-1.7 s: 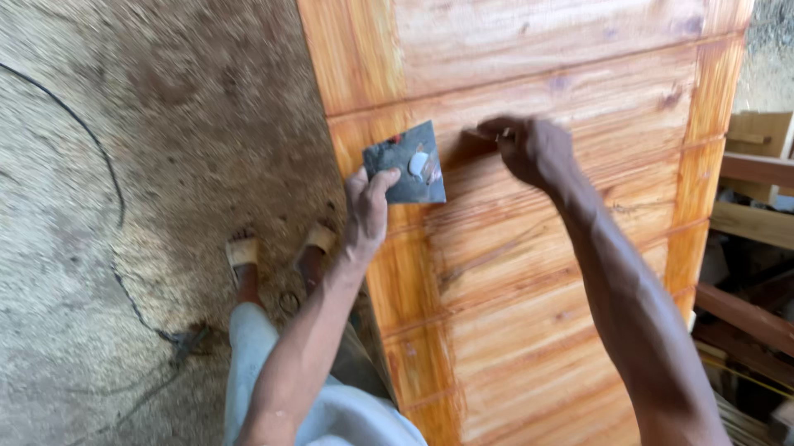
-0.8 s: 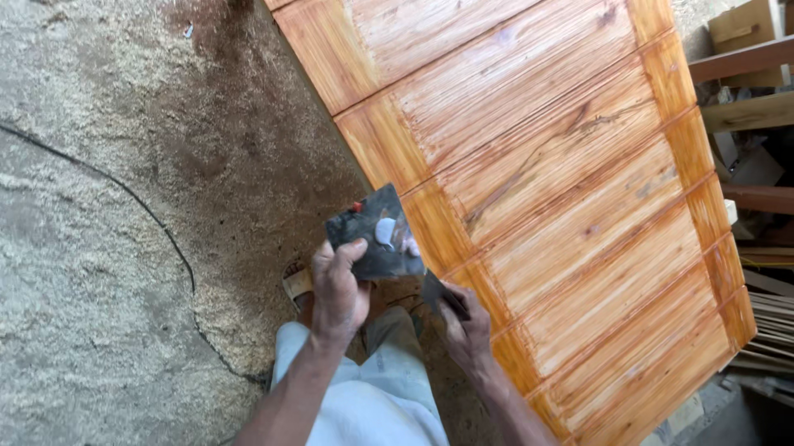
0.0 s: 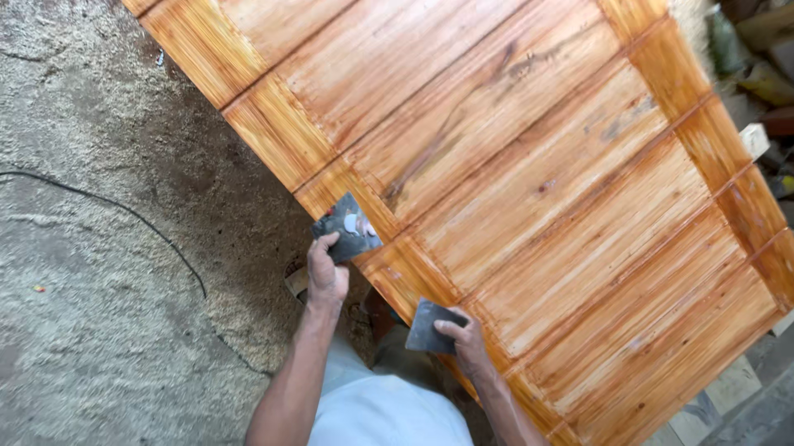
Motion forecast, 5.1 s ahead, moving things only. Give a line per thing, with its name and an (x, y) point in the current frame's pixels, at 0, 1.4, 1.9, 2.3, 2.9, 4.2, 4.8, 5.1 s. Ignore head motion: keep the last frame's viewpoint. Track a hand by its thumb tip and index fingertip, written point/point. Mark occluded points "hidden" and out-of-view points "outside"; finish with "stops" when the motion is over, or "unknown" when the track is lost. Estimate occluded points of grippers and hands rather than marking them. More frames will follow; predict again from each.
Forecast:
dark metal plate with putty blobs: (346, 229) (452, 117) (462, 87) (433, 83) (396, 150) (358, 183) stops
small metal scraper blade: (433, 327) (535, 127) (516, 88) (518, 112) (533, 21) (523, 52) (499, 100) (544, 46)
left hand: (336, 235)/(343, 218) (443, 124)/(452, 124) (451, 88)/(461, 83) (426, 94)/(430, 81) (382, 159)/(383, 143) (347, 189)/(345, 170) (346, 187)/(349, 177) (344, 188)/(344, 166)
right hand: (436, 321)/(434, 314) (537, 153)/(516, 143) (520, 113)/(498, 101) (525, 128)/(503, 121) (545, 19)/(527, 18) (535, 49)/(520, 50) (518, 107)/(495, 97) (564, 48)/(546, 45)

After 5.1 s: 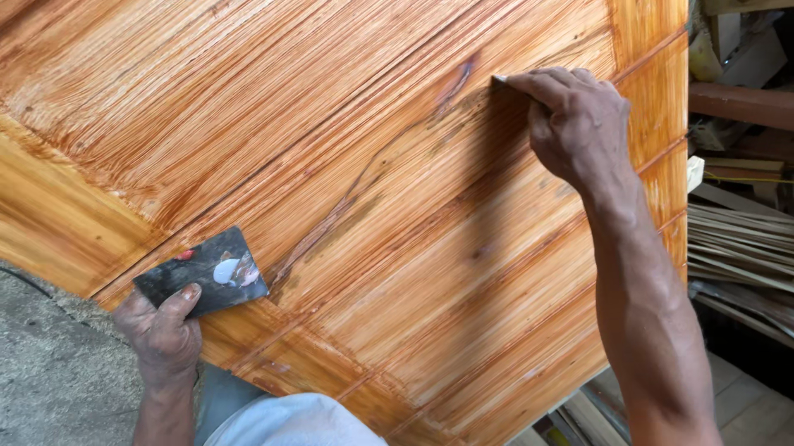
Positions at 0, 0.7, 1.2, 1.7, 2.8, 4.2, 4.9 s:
dark metal plate with putty blobs: (205, 275) (208, 271) (208, 274) (209, 264) outside outside outside
small metal scraper blade: (511, 83) (518, 96) (457, 114) (385, 174) outside outside outside
left hand: (182, 286)/(176, 257) (200, 282)/(198, 261) (192, 288)/(200, 265) (209, 275)/(211, 268) outside outside outside
right hand: (539, 96)/(514, 82) (545, 111)/(523, 86) (479, 124)/(455, 106) (404, 202)/(370, 182) outside outside outside

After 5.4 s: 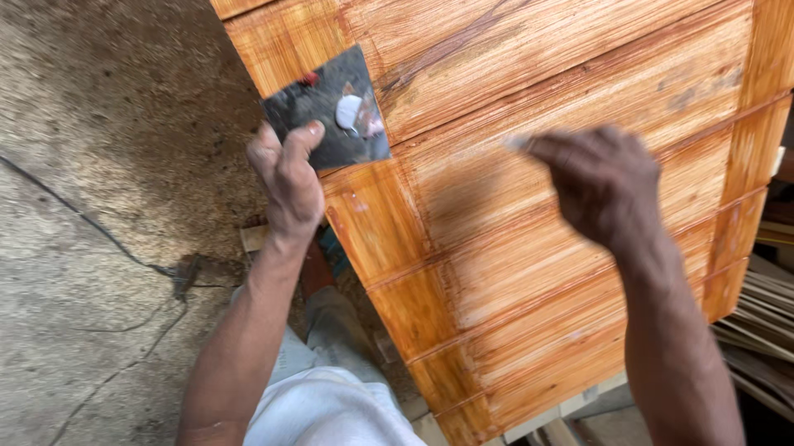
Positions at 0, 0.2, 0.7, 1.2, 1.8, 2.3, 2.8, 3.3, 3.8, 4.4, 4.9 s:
dark metal plate with putty blobs: (329, 111) (327, 103) (325, 95) (329, 95) (330, 97) (333, 97) (329, 97) (325, 104) (322, 107) (327, 105) (328, 105)
small metal scraper blade: (531, 147) (550, 44) (543, 46) (550, 56) (501, 80) (564, 64) (568, 51) (633, 38) (635, 32) (588, 13) (579, 44)
left hand: (313, 132)/(314, 132) (309, 122)/(317, 108) (317, 117)/(320, 90) (319, 113)/(328, 85) (322, 113)/(331, 101) (319, 123)/(323, 98) (319, 123)/(317, 87) (316, 132)/(316, 105) (315, 135)/(302, 92) (315, 127)/(307, 93) (318, 128)/(318, 100)
right hand: (541, 153)/(519, 148) (573, 50)/(552, 50) (556, 68)/(523, 58) (562, 81)/(524, 77) (502, 109)/(475, 100) (569, 77)/(536, 75) (570, 89)/(540, 76) (645, 38)/(613, 38) (631, 62)/(606, 51) (612, 22)/(584, 13) (609, 45)/(572, 50)

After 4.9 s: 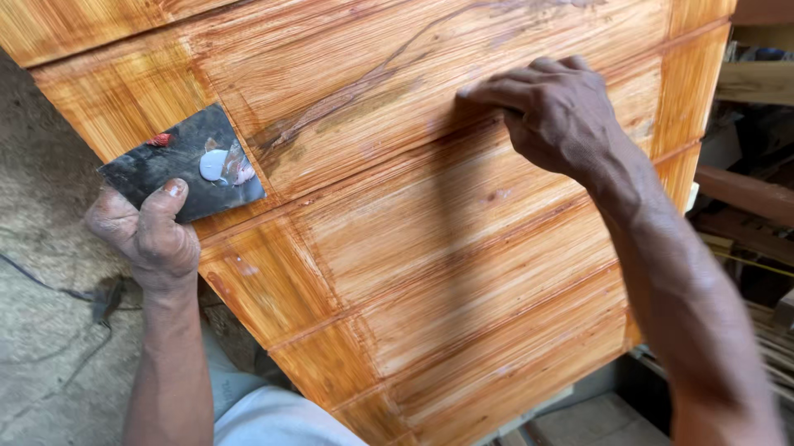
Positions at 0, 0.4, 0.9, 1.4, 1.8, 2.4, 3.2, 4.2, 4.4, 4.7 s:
dark metal plate with putty blobs: (186, 167) (188, 187) (192, 164) (187, 177) (187, 184) (188, 186) (195, 184) outside outside outside
small metal scraper blade: (481, 99) (487, 239) (453, 245) (428, 350) (410, 204) (400, 213) (364, 275) outside outside (348, 433)
left hand: (171, 197)/(174, 162) (168, 203)/(168, 148) (171, 193)/(173, 145) (162, 202)/(172, 168) (170, 197)/(181, 173) (165, 204)/(180, 179) (171, 198)/(187, 186) outside outside outside
right hand: (510, 102)/(475, 104) (504, 249)/(478, 234) (457, 266)/(441, 252) (426, 352)/(435, 328) (410, 226)/(392, 218) (402, 236)/(377, 223) (371, 293)/(343, 275) outside outside (358, 437)/(362, 425)

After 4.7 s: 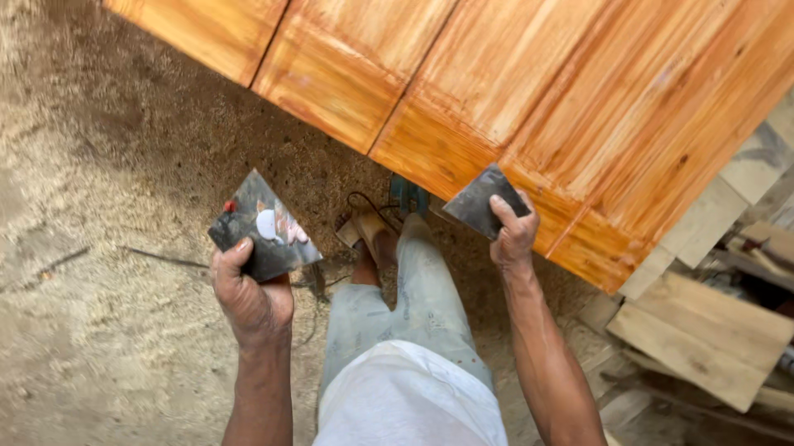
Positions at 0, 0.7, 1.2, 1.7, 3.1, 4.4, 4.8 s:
dark metal plate with putty blobs: (263, 230) (346, 242) (509, 253) (547, 253) (443, 148) (427, 149) (410, 164)
small metal scraper blade: (485, 202) (482, 211) (622, 253) (640, 241) (535, 128) (522, 134) (534, 126)
left hand: (244, 244)/(240, 215) (331, 261)/(325, 233) (503, 269)/(496, 250) (539, 268)/(535, 242) (419, 159)/(426, 178) (422, 152)/(432, 154) (398, 169)/(412, 173)
right hand: (496, 199)/(496, 190) (487, 208)/(484, 205) (635, 270)/(626, 266) (647, 259)/(626, 262) (548, 142)/(523, 146) (535, 113)/(514, 132) (533, 133)/(520, 139)

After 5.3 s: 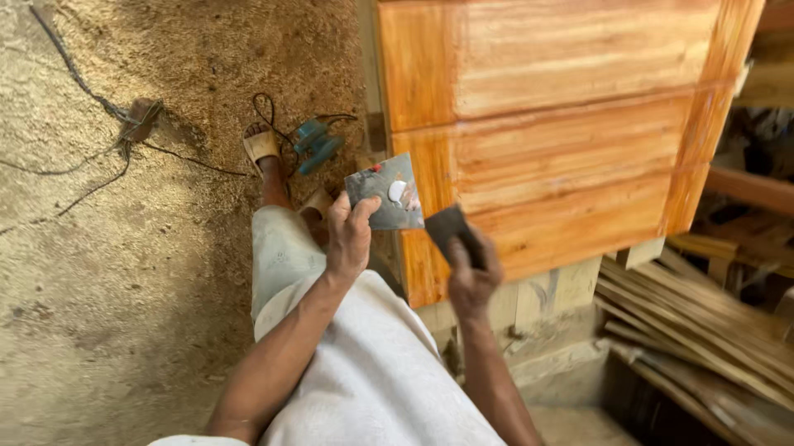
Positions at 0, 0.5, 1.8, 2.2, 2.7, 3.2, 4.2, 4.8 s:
dark metal plate with putty blobs: (386, 195) (411, 214) (483, 231) (529, 221) (582, 186) (603, 128) (680, 199) (653, 353)
small metal scraper blade: (454, 237) (426, 291) (554, 314) (594, 281) (637, 233) (652, 196) (660, 273) (578, 370)
left hand: (372, 198)/(379, 192) (394, 224)/(400, 203) (471, 235)/(477, 216) (522, 224)/(526, 211) (573, 186)/(585, 168) (587, 136)/(595, 118) (667, 197)/(688, 180) (649, 348)/(667, 342)
right hand: (456, 239)/(465, 225) (426, 296)/(430, 283) (544, 309)/(558, 301) (592, 289)/(594, 281) (629, 255)/(619, 235) (653, 215)/(656, 187) (667, 283)/(669, 255) (579, 373)/(581, 362)

